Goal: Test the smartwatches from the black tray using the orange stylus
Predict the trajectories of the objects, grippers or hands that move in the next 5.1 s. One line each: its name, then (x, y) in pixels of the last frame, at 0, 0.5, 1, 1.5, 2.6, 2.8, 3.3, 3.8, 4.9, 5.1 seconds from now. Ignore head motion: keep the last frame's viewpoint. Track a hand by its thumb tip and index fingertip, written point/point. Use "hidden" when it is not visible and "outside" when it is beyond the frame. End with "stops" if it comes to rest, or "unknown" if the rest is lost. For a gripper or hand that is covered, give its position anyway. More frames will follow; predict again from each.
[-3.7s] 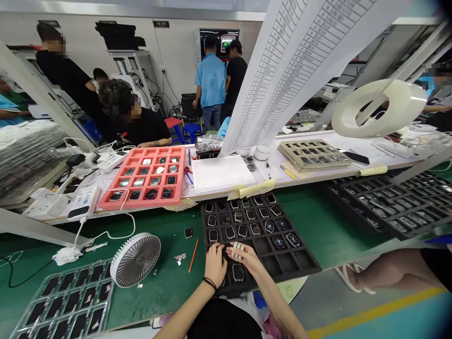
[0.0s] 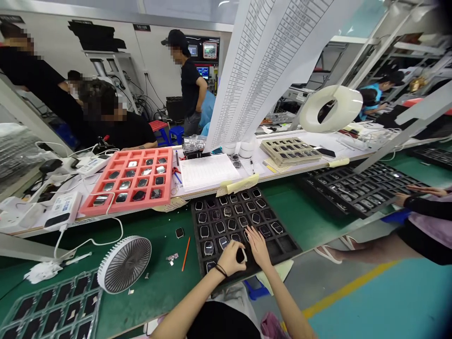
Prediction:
bunch of three smartwatches: (239, 255) (226, 266) (218, 265) (212, 265) (217, 264) (213, 267) (204, 272) (210, 260) (210, 252) (213, 252)
left hand: (242, 265)/(245, 250) (230, 265)/(236, 262) (213, 271)/(225, 261) (214, 267)/(219, 265) (227, 272)/(225, 253) (223, 276)/(220, 256) (212, 280)/(213, 259) (212, 267)/(216, 246) (211, 261)/(213, 238) (206, 264)/(212, 242)
right hand: (249, 236)/(243, 229) (248, 237)/(243, 230) (248, 237)/(243, 231) (250, 236)/(244, 230) (216, 261)/(212, 256) (211, 266)/(209, 263) (200, 275)/(197, 265) (205, 258)/(203, 253) (207, 250)/(203, 246) (205, 255)/(204, 250)

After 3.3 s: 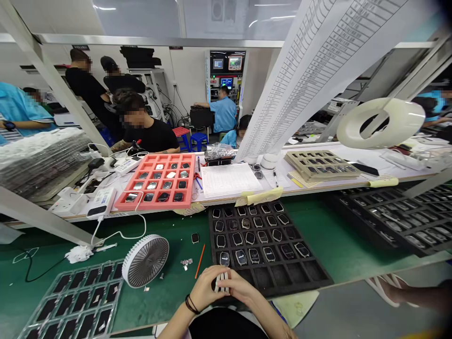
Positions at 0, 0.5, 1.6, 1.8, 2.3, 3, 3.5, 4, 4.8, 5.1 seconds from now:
bunch of three smartwatches: (220, 283) (227, 271) (228, 263) (230, 263) (228, 265) (231, 274) (230, 274) (231, 272) (233, 265) (235, 266)
left hand: (228, 294)/(230, 271) (230, 280)/(235, 258) (229, 273)/(233, 249) (222, 275)/(230, 253) (230, 271)/(234, 253) (236, 283)/(242, 263) (237, 285)/(241, 263) (237, 280)/(242, 260) (237, 265)/(239, 254) (238, 259)/(241, 261)
right hand: (216, 285)/(214, 275) (223, 268)/(220, 263) (226, 260)/(221, 256) (223, 265)/(222, 260) (227, 267)/(224, 259) (226, 278)/(224, 265) (228, 276)/(226, 266) (227, 276)/(229, 268) (227, 270)/(230, 266) (228, 269)/(231, 269)

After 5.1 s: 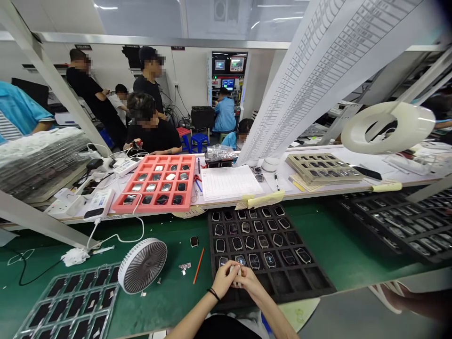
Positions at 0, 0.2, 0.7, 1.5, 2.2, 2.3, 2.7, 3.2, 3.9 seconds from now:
left hand: (238, 265)/(241, 267) (237, 264)/(240, 266) (237, 264)/(240, 267) (238, 263)/(240, 268) (237, 264)/(240, 267) (237, 263)/(240, 267) (238, 264)/(240, 268) (242, 279)/(242, 268) (242, 286)/(246, 259)
right hand: (228, 275)/(231, 275) (227, 274)/(230, 274) (228, 274)/(229, 272) (228, 274)/(229, 273) (228, 273)/(228, 272) (227, 274)/(228, 272) (227, 275)/(228, 272) (229, 275)/(230, 273) (239, 269)/(235, 266)

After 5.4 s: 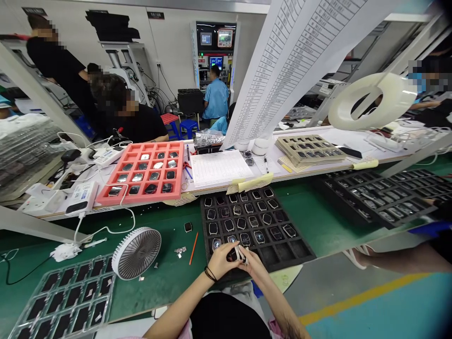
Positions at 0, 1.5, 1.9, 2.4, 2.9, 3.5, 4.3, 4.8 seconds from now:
orange stylus: (194, 250) (194, 250) (195, 242) (196, 238) (195, 239) (193, 240) (227, 218) (236, 214)
smartwatch body: (256, 194) (256, 194) (256, 194) (256, 194) (256, 194) (257, 193) (248, 210) (243, 213)
left hand: (238, 262)/(241, 242) (209, 265)/(214, 256) (191, 251)/(194, 247) (195, 250)/(195, 244) unknown
right hand: (239, 245)/(237, 249) (240, 256)/(234, 251) (236, 256)/(234, 256) (240, 261)/(232, 256) (243, 200)/(241, 199) (252, 191)/(254, 189) (247, 204)/(246, 209) (239, 204)/(242, 210)

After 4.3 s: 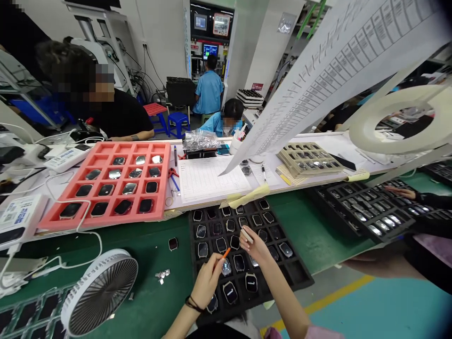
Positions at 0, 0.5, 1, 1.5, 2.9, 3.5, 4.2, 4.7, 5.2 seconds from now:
orange stylus: (223, 257) (236, 258) (239, 269) (242, 260) (172, 272) (239, 255) (292, 252) (291, 248) (278, 240)
smartwatch body: (246, 235) (243, 247) (247, 259) (250, 263) (260, 203) (253, 209) stops
smartwatch body: (264, 203) (264, 203) (264, 203) (264, 203) (270, 201) (273, 213) (300, 241) (300, 240) (289, 240)
left hand: (224, 258)/(226, 265) (236, 256)/(237, 271) (241, 267)/(242, 283) (246, 263)/(244, 276) (173, 264)/(176, 273) (239, 254)/(236, 258) (288, 249)/(283, 260) (287, 247)/(283, 259) (276, 240)/(272, 253)
right hand: (244, 227)/(243, 231) (238, 234)/(240, 240) (243, 243)/(245, 249) (247, 249)/(249, 261) (262, 202)/(261, 197) (267, 205)/(264, 208) (284, 227)/(281, 231) (283, 225)/(280, 231) (274, 225)/(272, 235)

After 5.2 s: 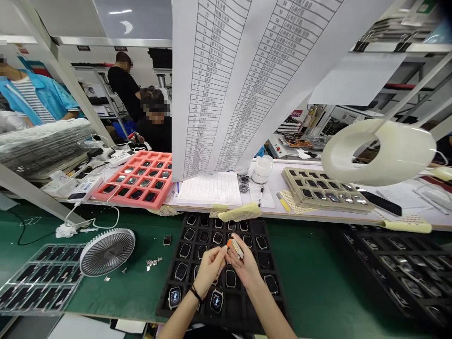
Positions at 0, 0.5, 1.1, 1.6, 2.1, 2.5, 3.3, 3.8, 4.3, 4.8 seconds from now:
orange stylus: (227, 247) (167, 243) (155, 263) (164, 261) (226, 261) (227, 260) (219, 265) (191, 256) (153, 263) (164, 272)
smartwatch body: (237, 249) (255, 239) (259, 224) (258, 229) stops
smartwatch body: (262, 242) (262, 242) (262, 242) (260, 241) (239, 250) (233, 253) (228, 264) (232, 258) (262, 243) (261, 247)
left hand: (229, 248)/(228, 263) (174, 243)/(171, 255) (156, 262)/(158, 270) (166, 259)/(169, 268) (224, 262)/(227, 275) (227, 260)/(228, 277) (226, 263)/(224, 279) (194, 257)/(194, 269) (159, 262)/(157, 262) (166, 273)/(168, 279)
right hand: (232, 235)/(232, 245) (254, 230)/(256, 234) (253, 218)/(254, 215) (256, 238)/(259, 237) (240, 240)/(237, 241) (230, 240)/(232, 247) (226, 255)/(230, 257) (230, 248)/(232, 250) (260, 242)/(260, 240) (249, 247)/(249, 243)

